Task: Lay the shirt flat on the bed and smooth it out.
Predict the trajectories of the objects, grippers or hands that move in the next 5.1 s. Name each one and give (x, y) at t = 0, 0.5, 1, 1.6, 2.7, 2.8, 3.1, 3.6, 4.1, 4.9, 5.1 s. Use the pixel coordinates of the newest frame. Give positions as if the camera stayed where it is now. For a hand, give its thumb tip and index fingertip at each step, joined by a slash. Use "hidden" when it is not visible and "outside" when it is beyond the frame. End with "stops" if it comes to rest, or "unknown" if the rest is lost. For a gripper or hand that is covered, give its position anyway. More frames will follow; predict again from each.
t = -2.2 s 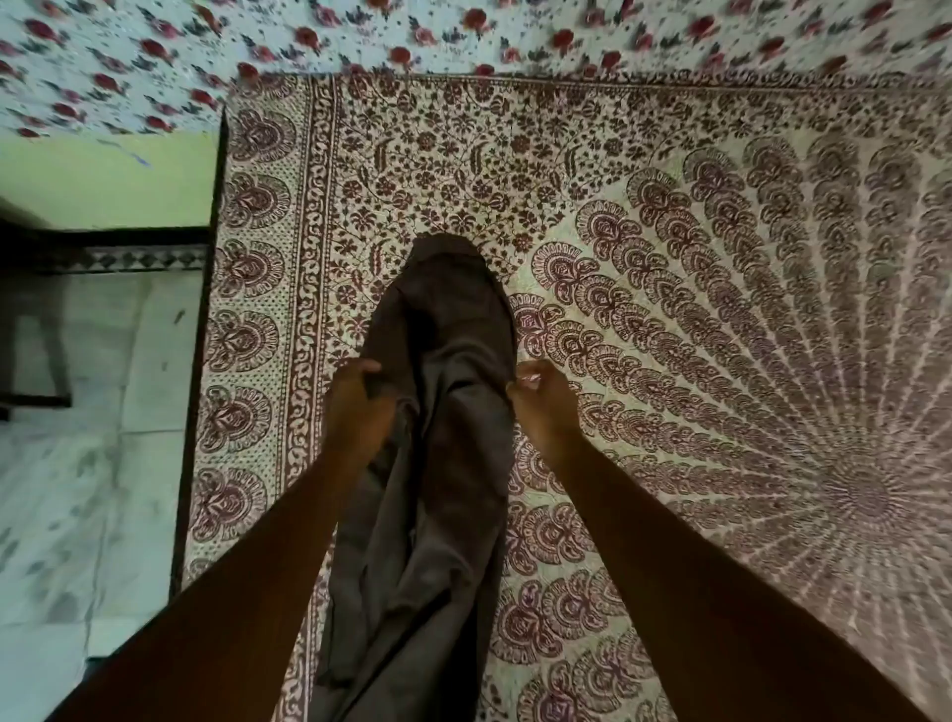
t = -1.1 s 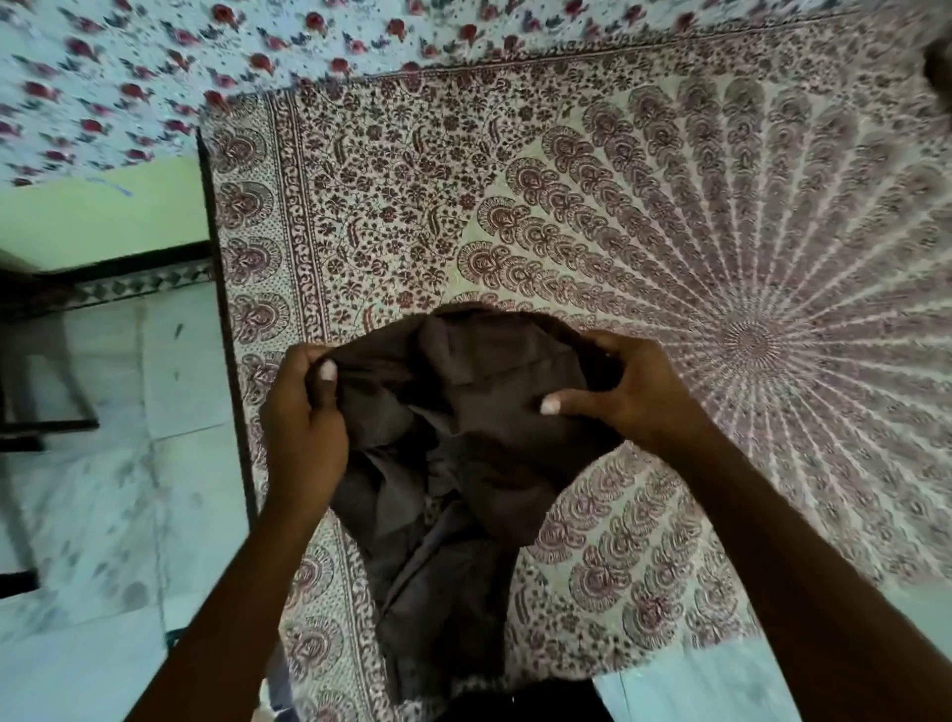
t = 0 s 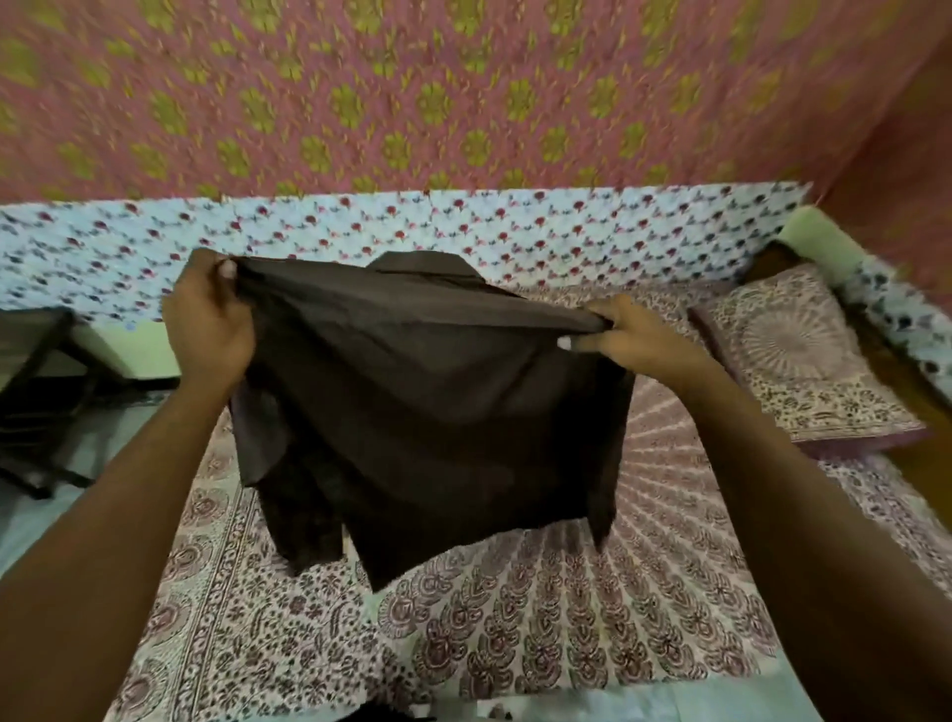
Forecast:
dark brown long-sleeved shirt: (439, 417) (465, 429) (487, 430) (533, 423) (516, 420) (512, 420) (510, 422) (506, 409) (506, 421) (503, 414) (503, 413)
left hand: (213, 270)/(221, 284) (251, 247)/(239, 256) (302, 305)/(302, 328) (345, 302)/(373, 295) (435, 370)/(430, 339) (439, 384)/(433, 342) (452, 394)/(447, 389) (450, 352)/(457, 347) (491, 392)/(485, 374) (482, 339)/(481, 331) (483, 340)/(483, 330)
right hand: (563, 348)/(586, 349) (640, 346)/(652, 338) (745, 360)/(738, 365) (752, 298)/(748, 301) (578, 343)/(572, 336) (572, 345)/(566, 340) (545, 377)/(550, 372) (542, 342)/(538, 338) (497, 394)/(494, 377) (521, 370)/(527, 360) (522, 370)/(527, 359)

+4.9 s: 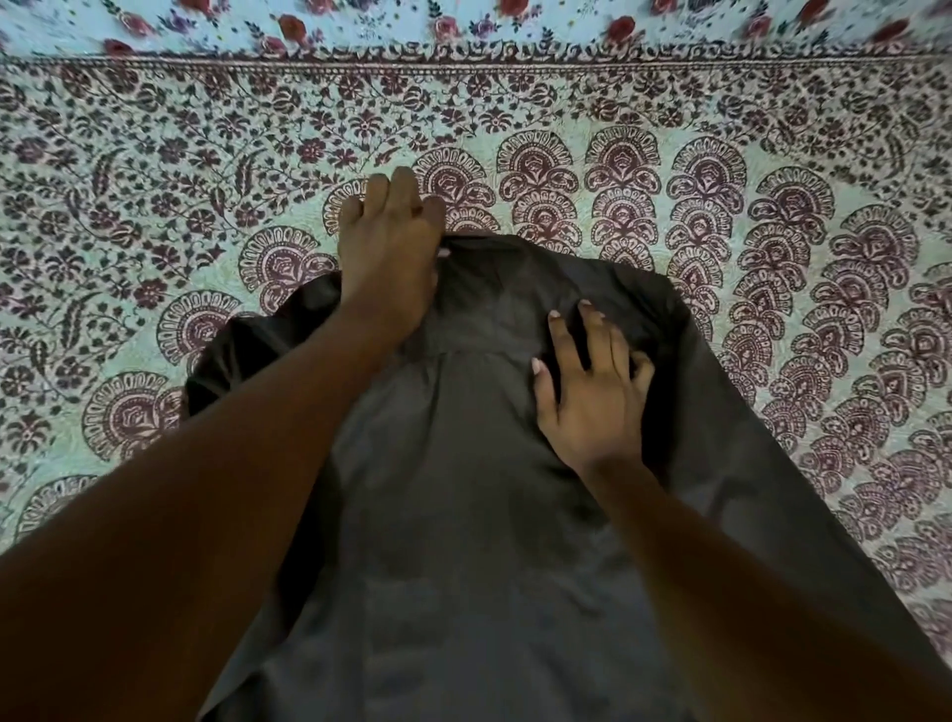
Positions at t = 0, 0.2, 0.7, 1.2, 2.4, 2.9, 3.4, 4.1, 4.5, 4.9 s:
dark brown long-sleeved shirt: (483, 521) (484, 525) (482, 534) (497, 620) (520, 721) outside outside outside outside outside
left hand: (423, 253)/(420, 222) (425, 260)/(425, 223) (415, 328)/(376, 269) (425, 533)/(374, 465) outside outside outside outside outside outside
right hand: (546, 358)/(566, 318) (547, 361)/(565, 316) (542, 350)/(589, 298) (541, 518)/(566, 442) outside outside outside outside outside outside

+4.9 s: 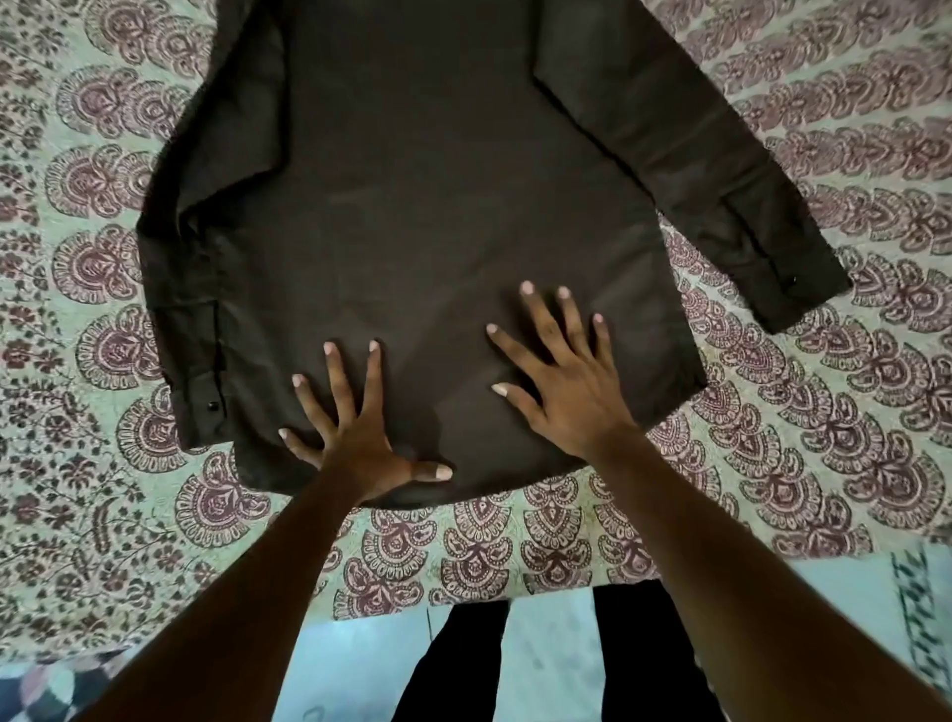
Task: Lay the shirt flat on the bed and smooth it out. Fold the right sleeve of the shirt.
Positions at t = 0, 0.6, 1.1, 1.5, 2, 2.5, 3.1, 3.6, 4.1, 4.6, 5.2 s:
dark brown long-sleeved shirt: (416, 171) (443, 152) (475, 121) (512, 77) outside outside outside (480, 68) (467, 61) (468, 65) (481, 59)
left hand: (462, 473)/(373, 343) (594, 305)/(581, 208) (672, 320)/(604, 191) (669, 293)/(602, 188) outside outside outside outside outside outside outside
right hand: (501, 385)/(501, 326) (646, 264)/(648, 239) (782, 232)/(818, 227) (925, 50)/(933, 55) outside outside outside outside outside outside outside

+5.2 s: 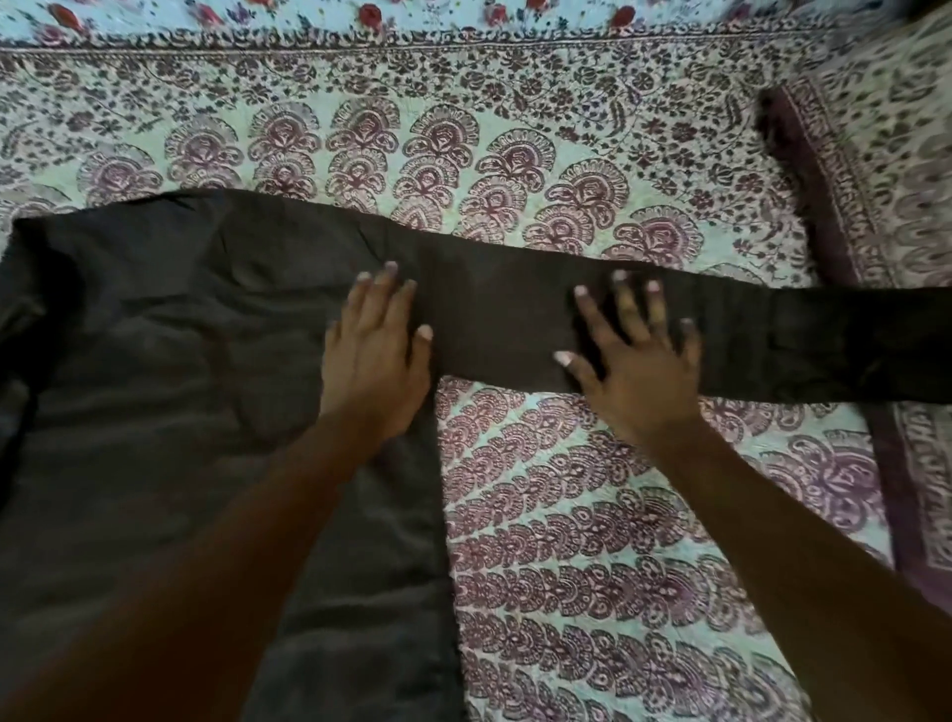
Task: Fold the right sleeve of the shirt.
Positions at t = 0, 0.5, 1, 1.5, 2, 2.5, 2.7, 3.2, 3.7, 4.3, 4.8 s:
dark brown long-sleeved shirt: (238, 469) (344, 411) (411, 390) (354, 398) (240, 479) (163, 590) (158, 588) (155, 612) (163, 594) outside outside
left hand: (421, 327)/(404, 281) (589, 379)/(551, 314) (590, 376)/(553, 310) (588, 378)/(551, 310) (531, 378)/(516, 318) (408, 674)/(361, 571) (319, 628)/(275, 545) outside/(302, 715) outside/(275, 623) outside outside
right hand: (565, 351)/(586, 294) (706, 374)/(758, 334) (934, 344)/outside (689, 347)/(706, 309) (599, 342)/(611, 318) (389, 473)/(355, 401) (428, 545)/(387, 470) (363, 653)/(342, 565) (314, 582)/(320, 508) outside outside

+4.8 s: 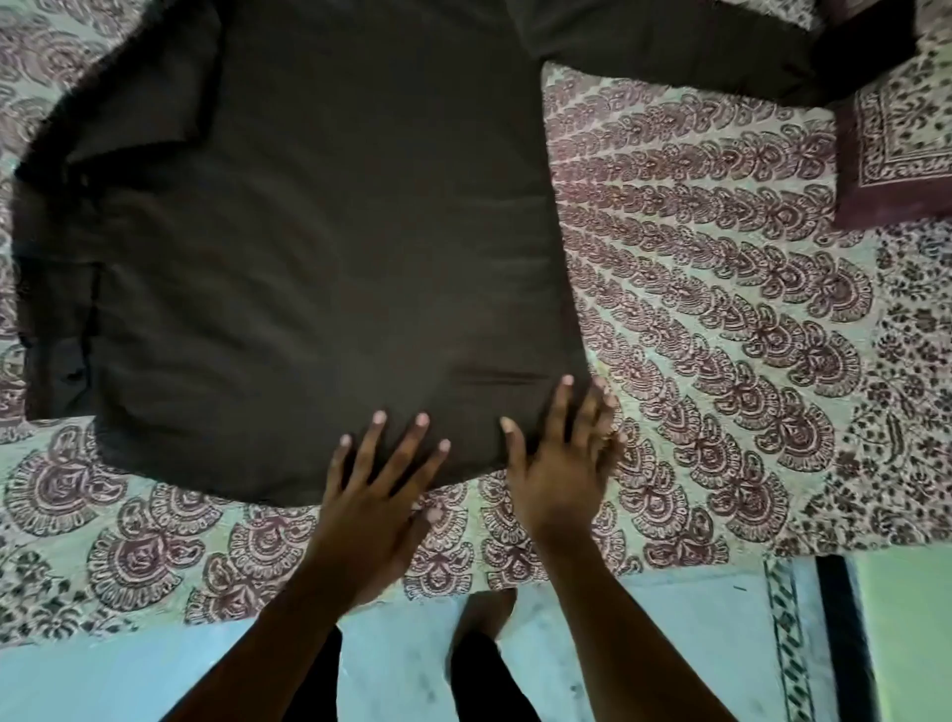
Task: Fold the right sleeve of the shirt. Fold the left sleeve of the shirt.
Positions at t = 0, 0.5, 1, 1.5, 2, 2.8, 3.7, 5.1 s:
dark brown long-sleeved shirt: (357, 201) (339, 200) (306, 183) (276, 174) (280, 159) (187, 103) outside outside
left hand: (431, 504)/(436, 442) (330, 446)/(315, 372) (198, 423)/(185, 362) (63, 433)/(81, 395) (94, 258)/(102, 222) outside outside outside
right hand: (513, 422)/(573, 385) (482, 424)/(546, 395) (376, 358)/(446, 314) (168, 383)/(181, 315) (155, 303)/(184, 241) outside outside outside

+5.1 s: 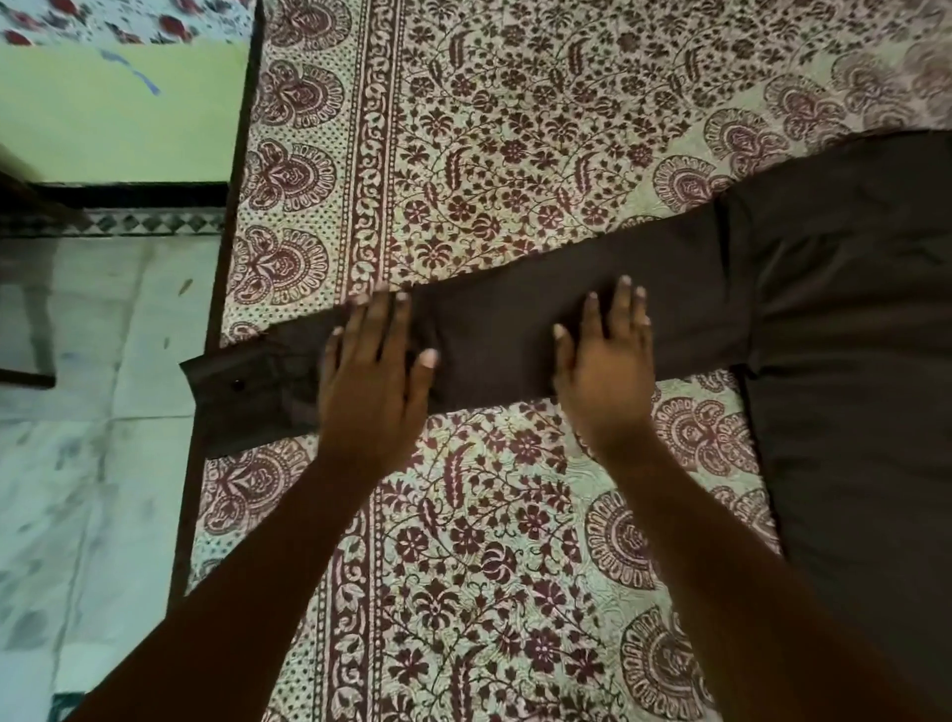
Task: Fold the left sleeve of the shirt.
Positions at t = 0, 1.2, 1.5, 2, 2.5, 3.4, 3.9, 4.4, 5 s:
dark brown long-sleeved shirt: (855, 409) outside outside outside outside outside outside (927, 357) (737, 364)
left hand: (422, 347)/(398, 295) (820, 173)/(782, 183) (854, 162)/(835, 139) (798, 195)/(818, 156) (837, 178)/(800, 131) (867, 163)/(869, 129) (722, 313)/(715, 254) (503, 334)/(469, 278) (258, 391)/(219, 359)
right hand: (559, 325)/(591, 292) (764, 320)/(771, 290) (762, 321)/(768, 290) (765, 321)/(771, 289) (791, 318)/(821, 296) (903, 278)/(912, 258) (820, 279)/(871, 229) (632, 300)/(684, 240) (357, 394)/(382, 314)

